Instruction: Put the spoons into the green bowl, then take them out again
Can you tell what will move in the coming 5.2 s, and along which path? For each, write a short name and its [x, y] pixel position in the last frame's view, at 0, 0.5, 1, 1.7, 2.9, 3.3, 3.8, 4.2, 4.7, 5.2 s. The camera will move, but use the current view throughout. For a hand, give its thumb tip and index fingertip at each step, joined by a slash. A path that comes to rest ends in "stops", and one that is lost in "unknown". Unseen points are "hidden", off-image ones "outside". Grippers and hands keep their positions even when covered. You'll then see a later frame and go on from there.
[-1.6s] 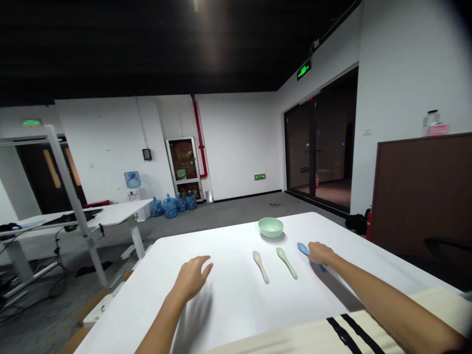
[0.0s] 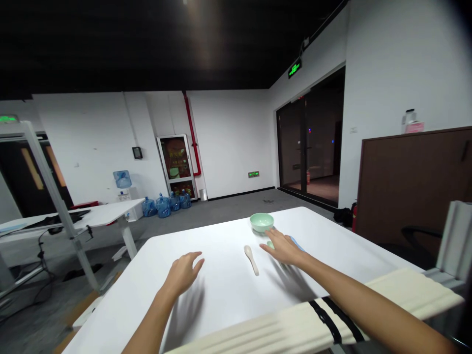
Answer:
beige spoon: [251, 260] [251, 260] [251, 260] [251, 260] [250, 257] [250, 257] [259, 221] [264, 225] stops

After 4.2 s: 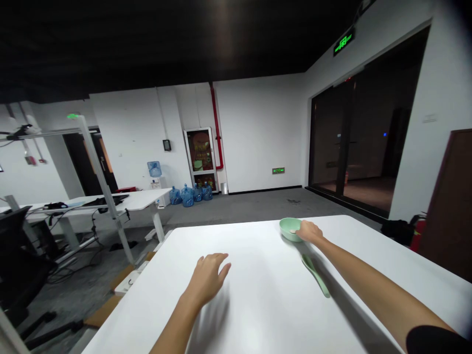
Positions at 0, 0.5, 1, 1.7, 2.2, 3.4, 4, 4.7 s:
beige spoon: [299, 233] [299, 232] [307, 238] [307, 238] [307, 238] [297, 231] [311, 240] [308, 270]
right hand: [293, 232]/[301, 229] [297, 229]/[302, 231] [307, 236]/[310, 232] [315, 266]/[315, 254] [310, 244]/[311, 241] [294, 231]/[299, 228] [313, 248]/[319, 256] [309, 280]/[317, 282]

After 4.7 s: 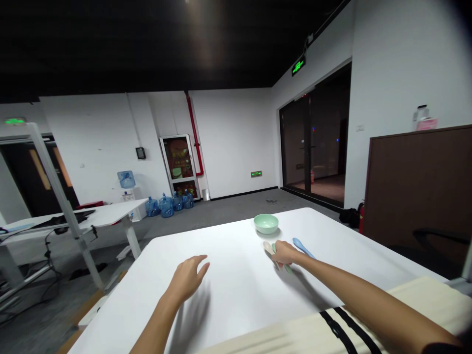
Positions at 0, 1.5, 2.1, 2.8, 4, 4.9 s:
green spoon: [287, 266] [287, 266] [280, 257] [261, 246] [247, 263] [247, 265]
right hand: [275, 263]/[280, 263] [278, 255]/[281, 253] [285, 262]/[284, 259] [264, 249]/[266, 252] [252, 270]/[252, 269] [246, 242]/[256, 246]

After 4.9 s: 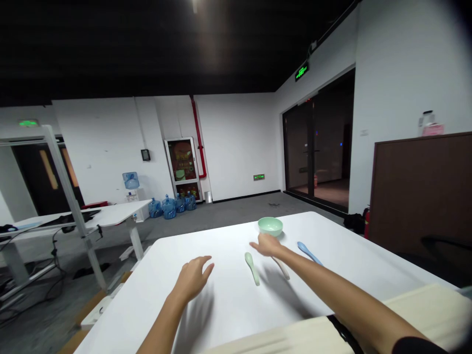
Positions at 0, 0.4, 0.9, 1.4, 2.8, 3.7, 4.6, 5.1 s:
beige spoon: [280, 265] [280, 265] [280, 265] [280, 265] hidden [274, 226] [276, 231] [276, 231]
right hand: [251, 244]/[261, 249] [277, 237]/[281, 232] [283, 250]/[283, 239] [284, 250]/[284, 241] unknown

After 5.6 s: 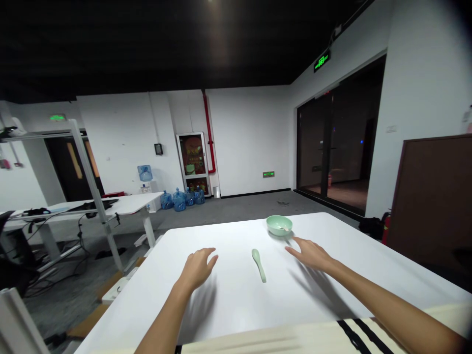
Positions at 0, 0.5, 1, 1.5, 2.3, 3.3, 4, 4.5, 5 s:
beige spoon: [286, 230] [286, 230] [282, 227] [280, 224] [310, 237] [328, 253] [329, 255] [329, 254] hidden
right hand: [288, 247]/[291, 241] [283, 224]/[287, 225] [281, 225]/[284, 228] [279, 225]/[284, 228] [313, 243]/[319, 249] [332, 260]/[334, 256] [334, 260]/[334, 256] [331, 257]/[333, 254] [320, 252]/[323, 251]

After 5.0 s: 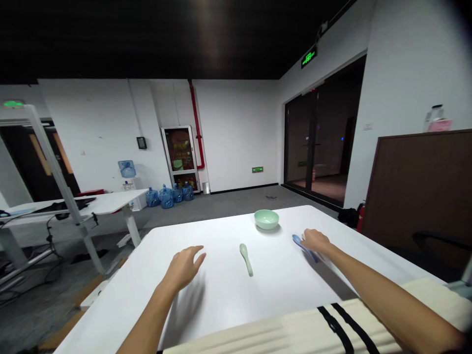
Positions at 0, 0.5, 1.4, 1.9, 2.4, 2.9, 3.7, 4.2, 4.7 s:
blue spoon: [305, 248] [303, 247] [279, 252] [281, 252] stops
right hand: [304, 243]/[306, 242] [305, 248]/[304, 245] [283, 255]/[285, 254] [284, 258]/[286, 255] [280, 253]/[285, 253] [279, 229]/[283, 224] [278, 246]/[282, 237] [281, 237]/[285, 232] [309, 240]/[317, 240]

